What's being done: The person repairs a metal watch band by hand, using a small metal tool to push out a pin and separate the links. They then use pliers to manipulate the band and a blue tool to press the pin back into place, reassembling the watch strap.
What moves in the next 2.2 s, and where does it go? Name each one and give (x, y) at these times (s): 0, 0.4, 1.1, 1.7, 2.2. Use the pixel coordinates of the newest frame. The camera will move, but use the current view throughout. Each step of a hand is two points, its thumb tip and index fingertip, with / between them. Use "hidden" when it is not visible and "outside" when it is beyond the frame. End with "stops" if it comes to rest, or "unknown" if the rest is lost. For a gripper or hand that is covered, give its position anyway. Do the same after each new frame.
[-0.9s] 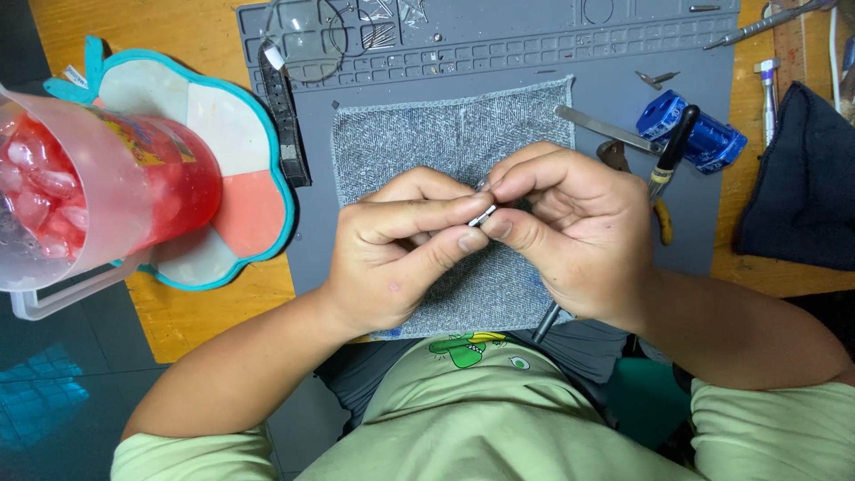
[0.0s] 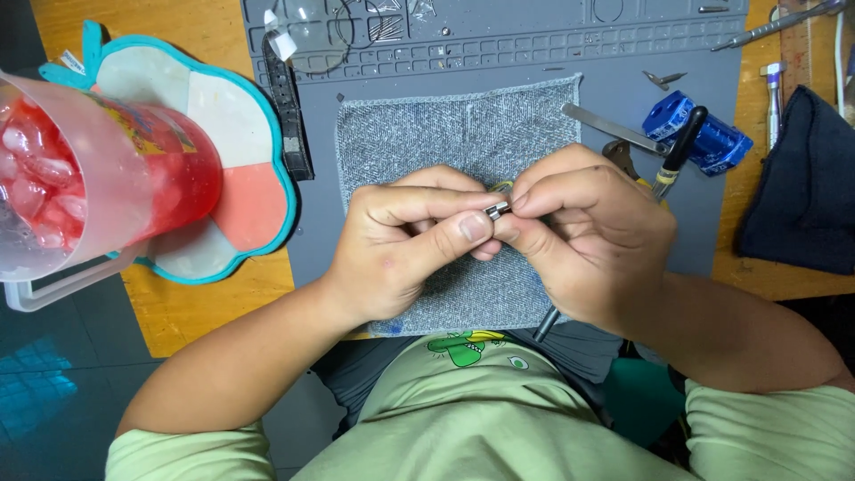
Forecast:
metal link watch band: (497, 210) (481, 204) (491, 214) (489, 214) (473, 197)
left hand: (481, 228)/(499, 203) (466, 205)/(477, 196) (488, 238)/(496, 205) (477, 221)/(489, 207) (457, 209)/(470, 201)
right hand: (497, 220)/(525, 206) (484, 217)/(495, 205) (501, 225)/(536, 205) (482, 240)/(521, 220) (551, 104)/(543, 96)

